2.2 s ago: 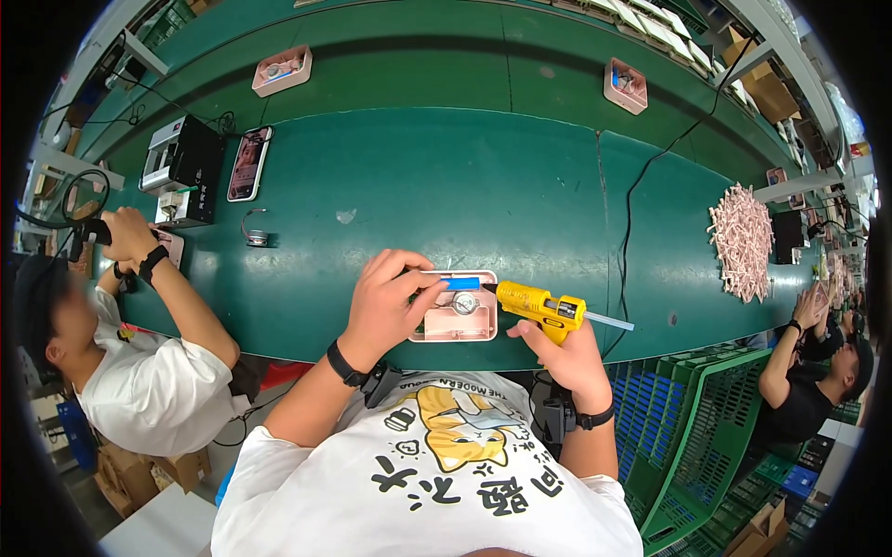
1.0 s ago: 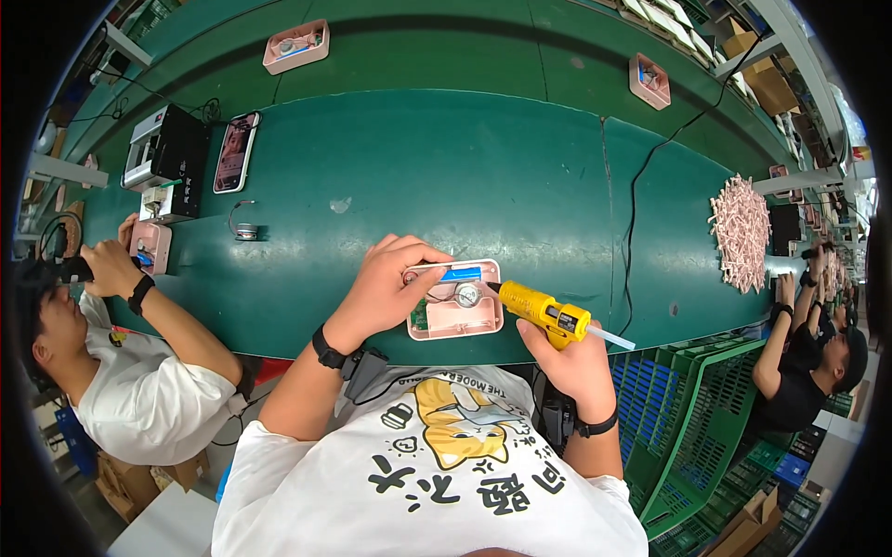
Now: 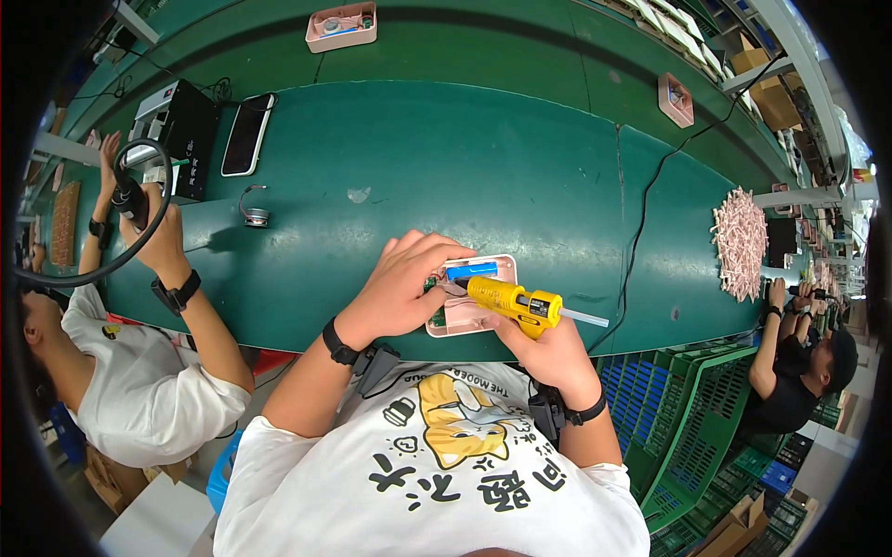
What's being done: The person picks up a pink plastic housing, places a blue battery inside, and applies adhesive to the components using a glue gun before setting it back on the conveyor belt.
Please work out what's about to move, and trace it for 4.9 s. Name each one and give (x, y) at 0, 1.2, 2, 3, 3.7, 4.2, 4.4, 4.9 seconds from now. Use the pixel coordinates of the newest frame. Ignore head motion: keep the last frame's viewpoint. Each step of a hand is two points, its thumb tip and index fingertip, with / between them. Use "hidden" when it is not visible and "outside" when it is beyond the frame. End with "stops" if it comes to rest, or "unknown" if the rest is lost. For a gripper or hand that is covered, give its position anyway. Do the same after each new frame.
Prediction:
yellow glue gun: (514, 302) (608, 287) (610, 287) (613, 284) (597, 293) (508, 281) (501, 280) (549, 292)
pink plastic housing: (471, 295) (642, 59) stops
pink plastic housing: (341, 26) (341, 26) (473, 127) (482, 270) (474, 288) stops
blue battery: (341, 32) (341, 32) (341, 32) (510, 254) (509, 251) (477, 238) (479, 246) (480, 259)
left hand: (434, 292)/(471, 257) (442, 87)/(447, 54) (418, 166)/(407, 155) (453, 237)/(445, 232) (457, 268)/(448, 264) (444, 258)/(429, 263) (444, 260)/(430, 266) (447, 265)/(440, 263)
right hand: (496, 323)/(495, 305) (593, 299)/(587, 292) (593, 299)/(587, 298) (595, 298)/(590, 294) (585, 311)/(573, 299) (498, 302)/(495, 285) (488, 302)/(492, 286) (528, 316)/(525, 299)

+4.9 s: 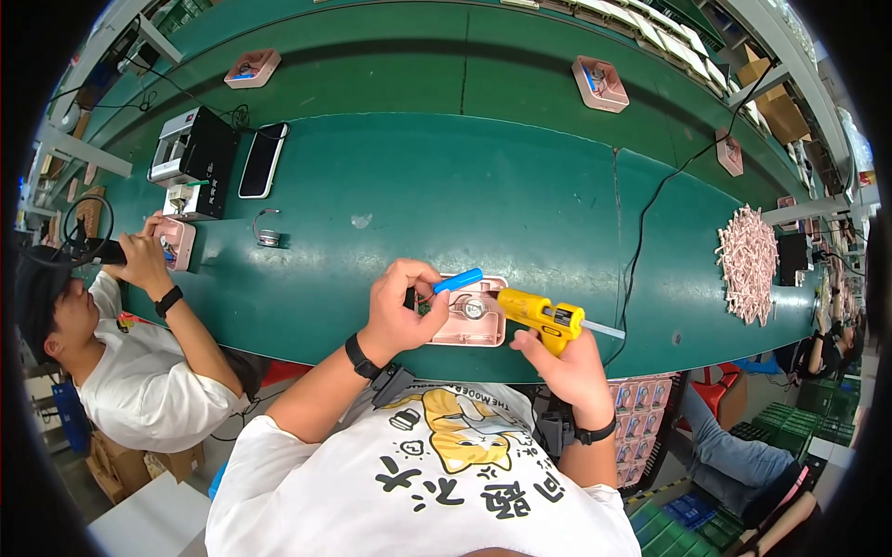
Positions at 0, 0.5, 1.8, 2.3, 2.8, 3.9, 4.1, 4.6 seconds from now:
yellow glue gun: (539, 315) (538, 316) (544, 322) (543, 307) (549, 326) (505, 318) (504, 321) (512, 321)
left hand: (440, 287)/(432, 286) (449, 292)/(449, 284) (452, 293)/(449, 283) (446, 284)/(444, 274) (448, 286)/(447, 274) (435, 303)/(459, 275) stops
right hand: (517, 338)/(516, 321) (516, 333)/(522, 317) (523, 340)/(526, 323) (522, 323)/(521, 309) (525, 341)/(530, 329) (487, 339)/(490, 327) stops

